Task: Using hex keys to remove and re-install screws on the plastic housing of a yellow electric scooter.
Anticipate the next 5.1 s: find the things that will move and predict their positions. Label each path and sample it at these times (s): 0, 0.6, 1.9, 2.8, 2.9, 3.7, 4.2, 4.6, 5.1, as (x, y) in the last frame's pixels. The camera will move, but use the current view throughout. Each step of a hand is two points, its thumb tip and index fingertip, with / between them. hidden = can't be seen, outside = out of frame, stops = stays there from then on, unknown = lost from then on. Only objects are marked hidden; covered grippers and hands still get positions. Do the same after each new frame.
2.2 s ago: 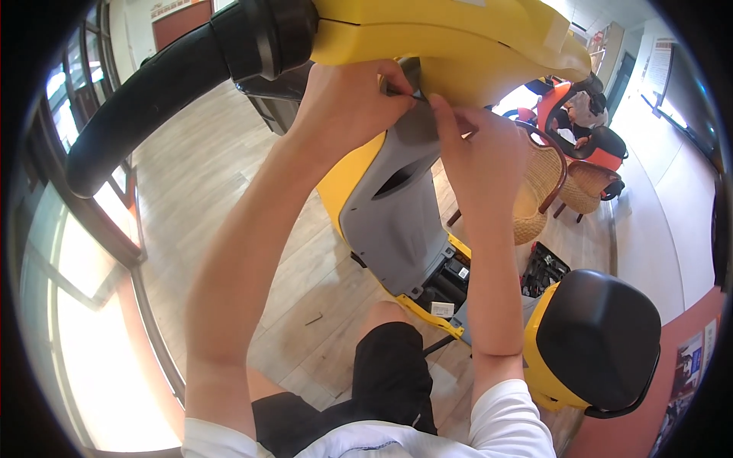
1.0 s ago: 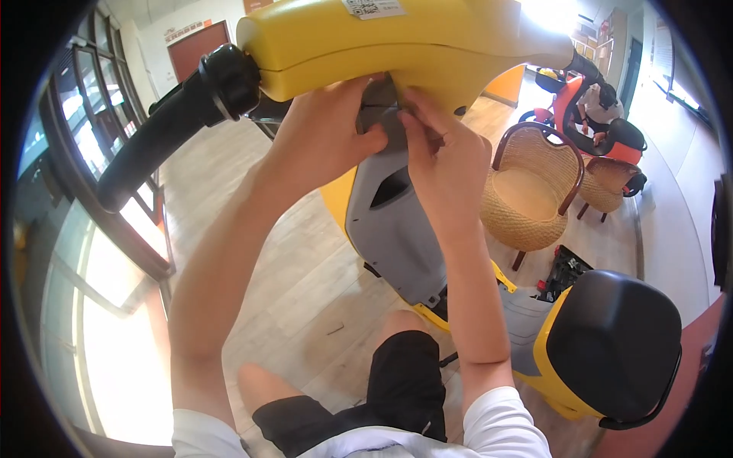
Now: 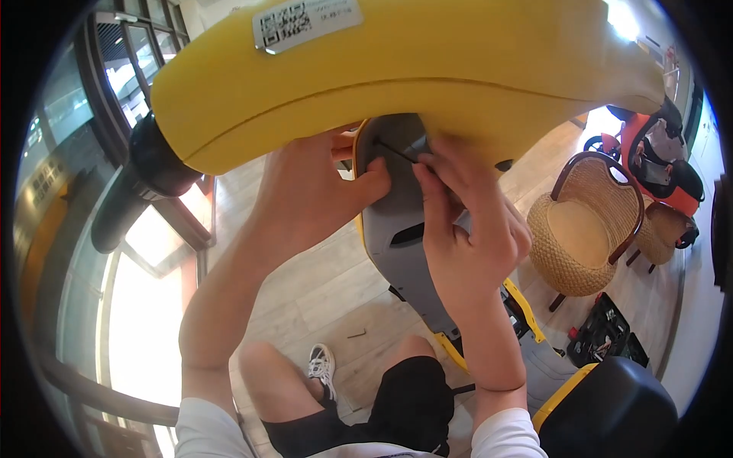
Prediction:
black L-shaped hex key: (397, 152) (407, 166) hidden hidden hidden hidden (399, 152) (394, 169) (388, 190)
left hand: (376, 159)/(373, 123) (371, 179)/(375, 143) (373, 149)/(372, 132) (364, 154)/(385, 124) (369, 156)/(388, 125) (361, 145)/(380, 116) (346, 149)/(378, 125) (363, 160)/(385, 127) (360, 162)/(373, 124)
right hand: (429, 174)/(433, 162) (427, 208)/(427, 182) (401, 217)/(409, 202) (403, 203)/(412, 169) (403, 202)/(410, 168) (405, 205)/(421, 162) (424, 182)/(423, 175) (410, 201)/(410, 197) (410, 208)/(401, 184)

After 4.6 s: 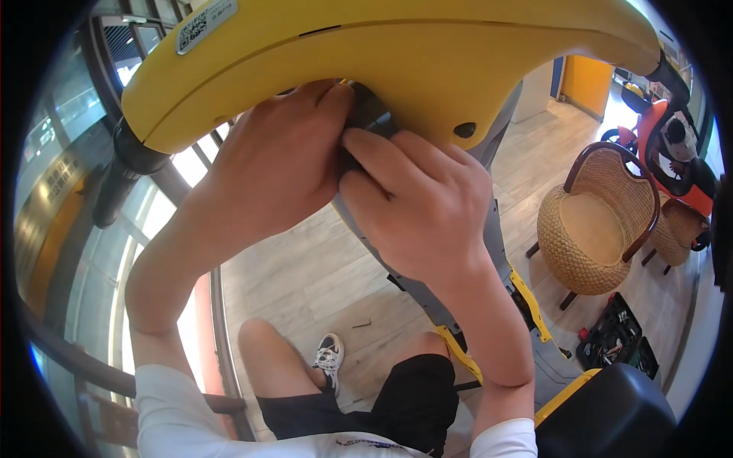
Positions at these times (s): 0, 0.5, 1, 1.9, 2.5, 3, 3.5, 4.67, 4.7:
black L-shaped hex key: (355, 148) (350, 170) (431, 220) (382, 340) (379, 347) (391, 326) (429, 254) hidden hidden
left hand: (327, 142)/(348, 108) (329, 145)/(338, 106) (337, 140)/(345, 124) (328, 162)/(335, 150) (340, 137)/(335, 124) (352, 167)/(348, 136) (357, 164)/(352, 135) (363, 160)/(351, 122) (363, 160)/(351, 123)
right hand: (371, 180)/(369, 175) (375, 188)/(361, 163) (459, 264)/(449, 235) (395, 347)/(390, 343) (389, 355)/(386, 349) (433, 293)/(431, 287) (446, 184)/(430, 191) (369, 131)/(386, 101) (369, 131)/(386, 101)

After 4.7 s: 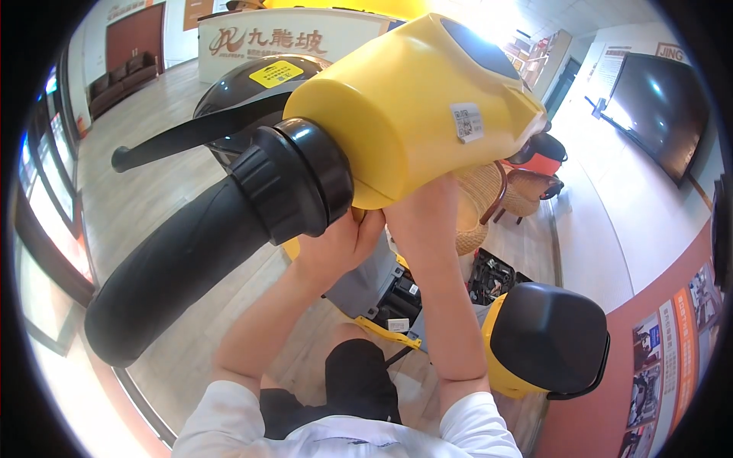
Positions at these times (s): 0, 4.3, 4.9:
left hand: (367, 194)/(365, 165) (369, 203)/(353, 158) (328, 215)/(305, 142)
right hand: (372, 171)/(385, 148) (411, 284)/(410, 289) (322, 348)/(323, 351)

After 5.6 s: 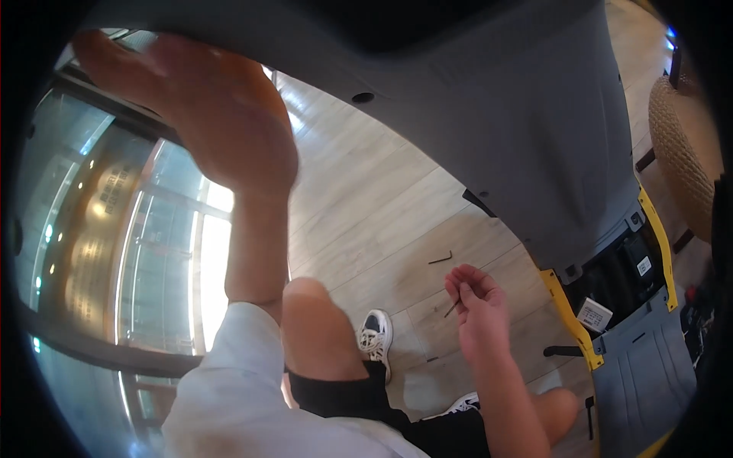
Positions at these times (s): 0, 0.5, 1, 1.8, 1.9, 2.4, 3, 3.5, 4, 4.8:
black L-shaped hex key: (454, 307) (441, 205) (291, 182) (288, 210) (300, 202) (311, 200) (279, 214) hidden hidden (432, 287)
black L-shaped hex key: (441, 259) (441, 259) (441, 259) (441, 259) (441, 259) (441, 259) (441, 259) (441, 259) (441, 259) (479, 275)
left hand: (123, 88)/(103, 26) (333, 92)/(271, 38) (405, 122)/(296, 70) (403, 106)/(348, 70) (404, 107)/(350, 71) (404, 106)/(352, 77) (398, 104)/(350, 80) (394, 104)/(376, 79) (438, 162)/(438, 156) (425, 276)/(428, 273)
right hand: (462, 287)/(462, 274) (491, 159)/(503, 122) (425, 116)/(417, 78) (453, 109)/(463, 110) (452, 109)/(462, 110) (449, 140)/(445, 156) (447, 132)/(450, 138) (503, 128)/(495, 145) (470, 242)/(468, 234) (473, 289)/(476, 289)

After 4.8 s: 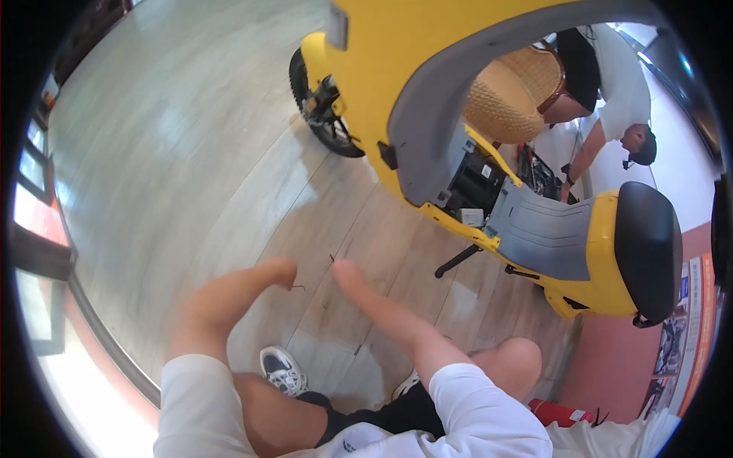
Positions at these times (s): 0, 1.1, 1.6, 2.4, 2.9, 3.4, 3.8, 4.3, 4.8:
black L-shaped hex key: (332, 259) (541, 73) (509, 76) (529, 82) (526, 80) (530, 76) (539, 88) (528, 79) (526, 72)
left hand: (285, 288)/(285, 284) (470, 96)/(451, 97) (476, 43)/(480, 54) (495, 42)/(498, 63) (488, 44)/(490, 63) (491, 41)/(499, 55) (492, 47)/(499, 60) (498, 40)/(499, 47) (496, 47)/(494, 48)
right hand: (337, 272)/(338, 271) (527, 87)/(532, 75) (503, 96)/(515, 86) (515, 104)/(535, 78) (536, 82)/(522, 115) (522, 89)/(528, 87) (549, 87)/(534, 119) (525, 99)/(521, 90) (526, 78)/(518, 85)

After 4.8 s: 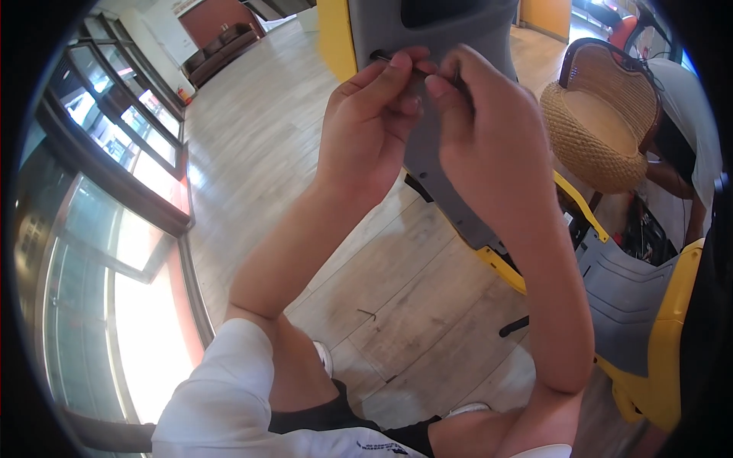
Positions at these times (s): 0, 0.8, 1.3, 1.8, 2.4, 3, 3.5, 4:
left hand: (393, 57)/(414, 58) (370, 46)/(389, 47) (378, 53)/(397, 50) (383, 54)/(414, 64) (384, 57)/(408, 61) (387, 56)/(414, 63) stops
right hand: (428, 72)/(442, 83) (454, 92)/(460, 116) (454, 87)/(458, 76) (433, 100)/(442, 76) (410, 95)/(439, 78) (448, 96)/(449, 62) (430, 98)/(447, 102) (418, 111)/(423, 118)

